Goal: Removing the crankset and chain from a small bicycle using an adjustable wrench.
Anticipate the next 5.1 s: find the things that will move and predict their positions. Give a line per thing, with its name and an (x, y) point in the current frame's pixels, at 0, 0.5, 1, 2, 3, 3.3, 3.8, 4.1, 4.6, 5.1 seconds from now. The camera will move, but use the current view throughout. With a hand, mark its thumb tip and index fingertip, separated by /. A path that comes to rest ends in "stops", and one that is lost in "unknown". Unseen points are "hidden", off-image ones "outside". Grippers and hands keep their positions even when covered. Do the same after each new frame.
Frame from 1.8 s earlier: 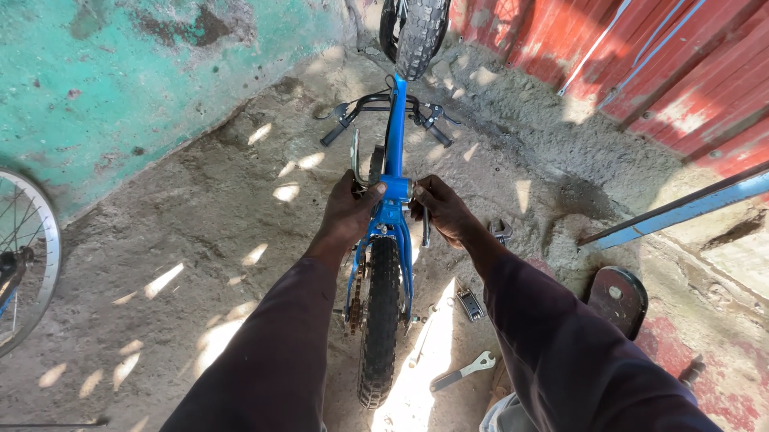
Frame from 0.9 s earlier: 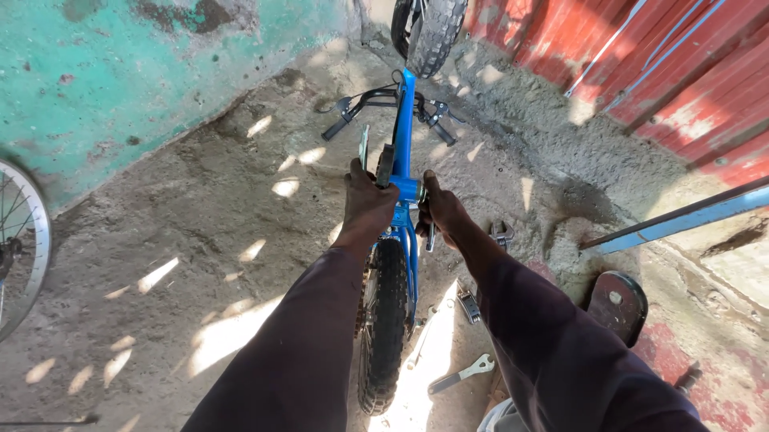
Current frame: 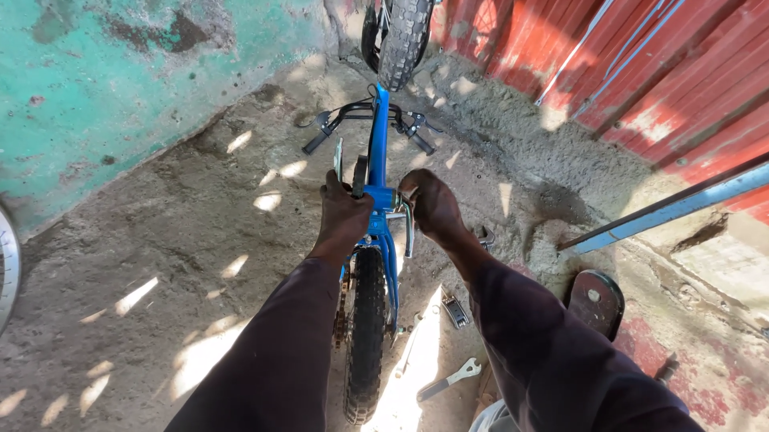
right hand: (411, 192)/(404, 191) (395, 213)/(398, 195) (404, 190)/(398, 222) (394, 200)/(397, 196) (394, 215)/(398, 197) (404, 192)/(399, 220) (399, 213)/(401, 213) (397, 208)/(400, 199) (394, 214)/(398, 192) (398, 207)/(399, 199)

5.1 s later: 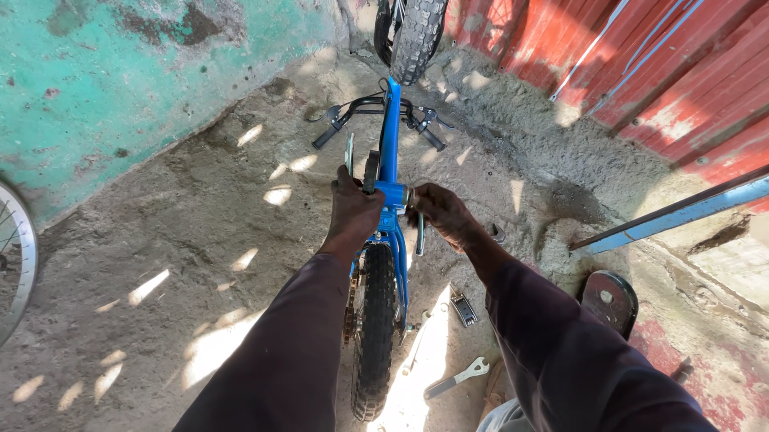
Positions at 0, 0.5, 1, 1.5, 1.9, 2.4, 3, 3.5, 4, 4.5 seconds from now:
round metal bearing cone nut: (411, 196) (412, 194) (412, 195) (411, 197) (411, 195) (412, 196) (417, 203) (418, 241) (423, 277) hidden
left hand: (374, 194)/(345, 170) (376, 194)/(348, 170) (376, 195)/(347, 170) (374, 193)/(345, 169) (373, 193)/(345, 168) (375, 194)/(346, 170) (375, 193)/(347, 169) (373, 193)/(344, 169) (374, 193)/(343, 167) (389, 184)/(349, 168)
right hand: (409, 201)/(409, 194) (409, 196)/(410, 193) (403, 211)/(408, 193) (417, 188)/(413, 204) (422, 185)/(413, 209) (419, 186)/(412, 199) (432, 172)/(411, 191) (407, 230)/(401, 220) (427, 274)/(420, 265) (406, 217)/(407, 200)

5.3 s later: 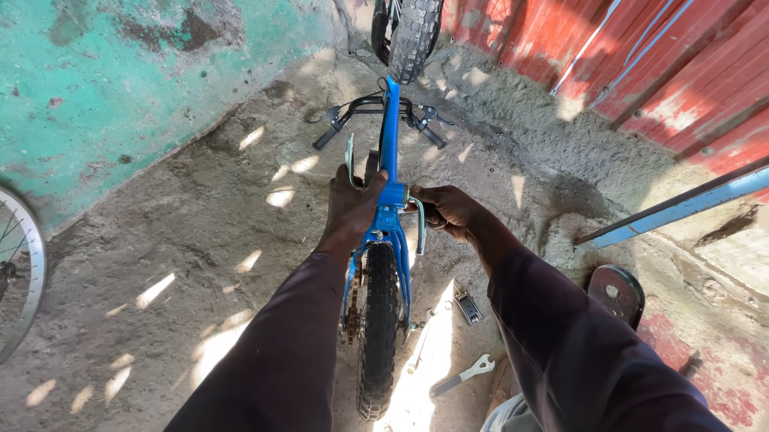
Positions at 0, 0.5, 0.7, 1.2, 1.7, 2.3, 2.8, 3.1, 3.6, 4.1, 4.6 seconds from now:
silver one-piece crankset with chainring: (370, 186) (371, 187) (371, 187) (370, 186) (366, 185) (354, 193) (355, 193) (351, 193) (356, 196) (357, 188) (357, 189)
rusty bicycle chain: (352, 302) (352, 302) (352, 302) (352, 302) (352, 302) (352, 302) (352, 302) (352, 302) (352, 302) (332, 277) (335, 265)
ball bearing retainer ring: (408, 194) (410, 194) (412, 197) (420, 208) (423, 244) (432, 249) (431, 247) (431, 249) (426, 252) (422, 251) (420, 254)
left hand: (386, 170)/(350, 169) (386, 172)/(352, 170) (386, 172)/(352, 169) (384, 168)/(352, 169) (352, 177)/(355, 175) (335, 180)/(343, 190) (335, 171)/(340, 192) (326, 172)/(338, 186) (353, 207)/(347, 181) (359, 192)/(347, 205) (351, 189)/(351, 207)
right hand: (411, 189)/(410, 201) (415, 184)/(413, 197) (416, 175)/(412, 190) (424, 206)/(422, 206) (430, 207)/(411, 252) (417, 222)/(426, 249) (413, 225)/(426, 246) (410, 230)/(424, 247) (410, 237)/(426, 246) (410, 235)/(422, 245) (407, 239)/(419, 245)

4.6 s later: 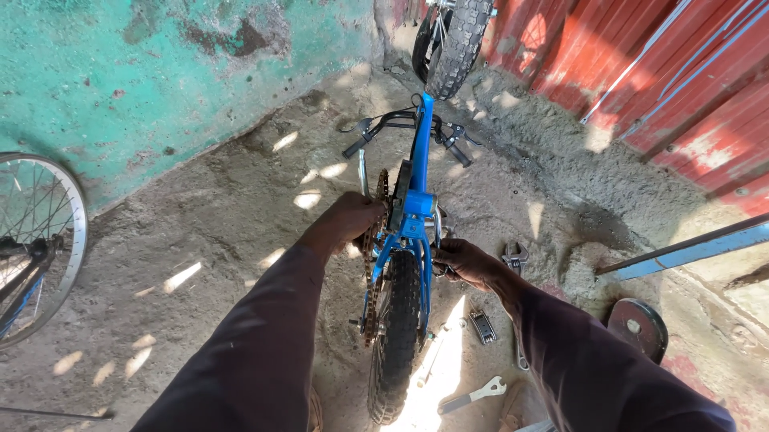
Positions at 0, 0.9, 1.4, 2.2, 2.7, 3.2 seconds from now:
silver one-piece crankset with chainring: (383, 202) (385, 199) (383, 204) (376, 210) (369, 211) (365, 218)
ball bearing retainer ring: (439, 269) (438, 265) (440, 266) (447, 246) (446, 244) (443, 241)
left hand: (378, 201)/(376, 218) (382, 176)/(387, 184) (382, 181)/(382, 181) (364, 183)/(351, 179) (338, 188)/(350, 198) (358, 234)/(340, 212)
right hand: (427, 254)/(438, 260) (425, 253)/(437, 260) (428, 251)/(439, 259) (436, 233)/(441, 244) (435, 228)/(438, 238) (436, 218)/(436, 224)

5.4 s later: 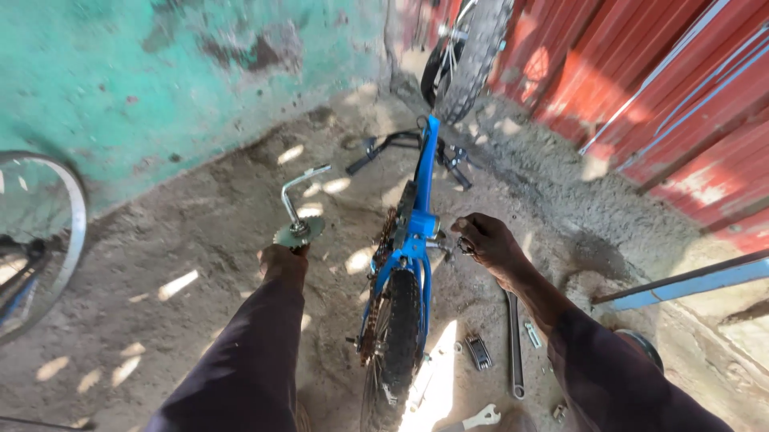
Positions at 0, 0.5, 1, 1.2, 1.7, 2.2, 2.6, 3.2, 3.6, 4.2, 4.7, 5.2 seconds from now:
silver one-piece crankset with chainring: (298, 229) (310, 142) (348, 232) (374, 250) (380, 260) (364, 244) (339, 225) (340, 213) (348, 217) (352, 224) stops
ball bearing retainer ring: (465, 245) (460, 275) (452, 275) hidden hidden hidden (460, 265) (479, 223) (435, 227) (429, 225) (430, 231) (420, 241)
ball bearing retainer ring: hidden hidden (342, 231) (367, 248) (378, 262) (430, 239) (443, 244) (471, 218) (442, 234) (437, 223) (437, 229) (437, 230)
left hand: (277, 240)/(276, 240) (263, 161)/(279, 161) (308, 182)/(350, 197) (321, 177)/(357, 199) (328, 175)/(360, 205) (321, 185)/(345, 200) (276, 189)/(307, 194) (273, 207)/(297, 206) (279, 201)/(302, 209) (281, 198)/(306, 204) (335, 213)/(315, 216) (292, 195)/(309, 205)
right hand: (459, 220)/(454, 233) (460, 232)/(442, 242) (407, 282)/(419, 235) (377, 299)/(393, 240) (380, 283)/(394, 239) (415, 256)/(436, 222) (423, 251)/(447, 221) (460, 227)/(480, 216) (429, 238)/(444, 221) (421, 231)/(436, 220) (418, 233)/(423, 226) (420, 233)/(427, 227)

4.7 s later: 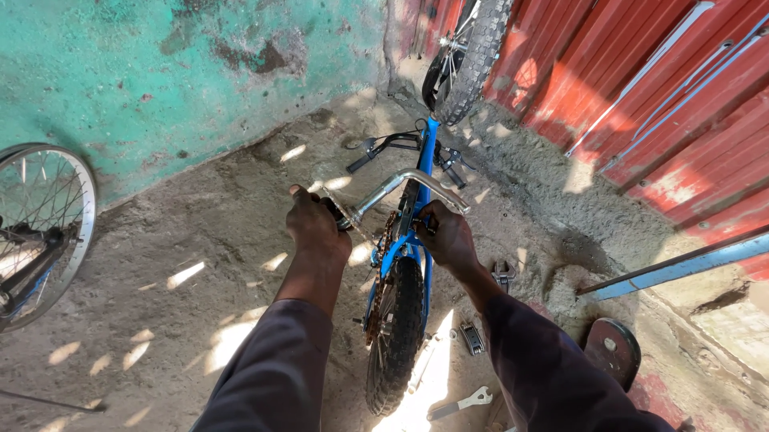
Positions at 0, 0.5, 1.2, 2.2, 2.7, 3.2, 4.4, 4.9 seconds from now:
silver one-piece crankset with chainring: (354, 216) (357, 215) (361, 216) (357, 210) (361, 212) (361, 215) (481, 276) (462, 247)
left hand: (337, 206)/(317, 210) (298, 188)/(315, 198) (302, 188)/(319, 197) (342, 219)/(321, 208) (338, 199)/(319, 200) (304, 190)/(323, 193) (446, 221)/(454, 248) (406, 194)/(422, 219)
right hand: (415, 226)/(419, 219) (416, 226)/(422, 220) (422, 216)/(420, 204) (438, 211)/(442, 200) (438, 214)/(442, 197) (449, 219)/(454, 204) (442, 346)/(444, 340) (454, 316)/(440, 325)

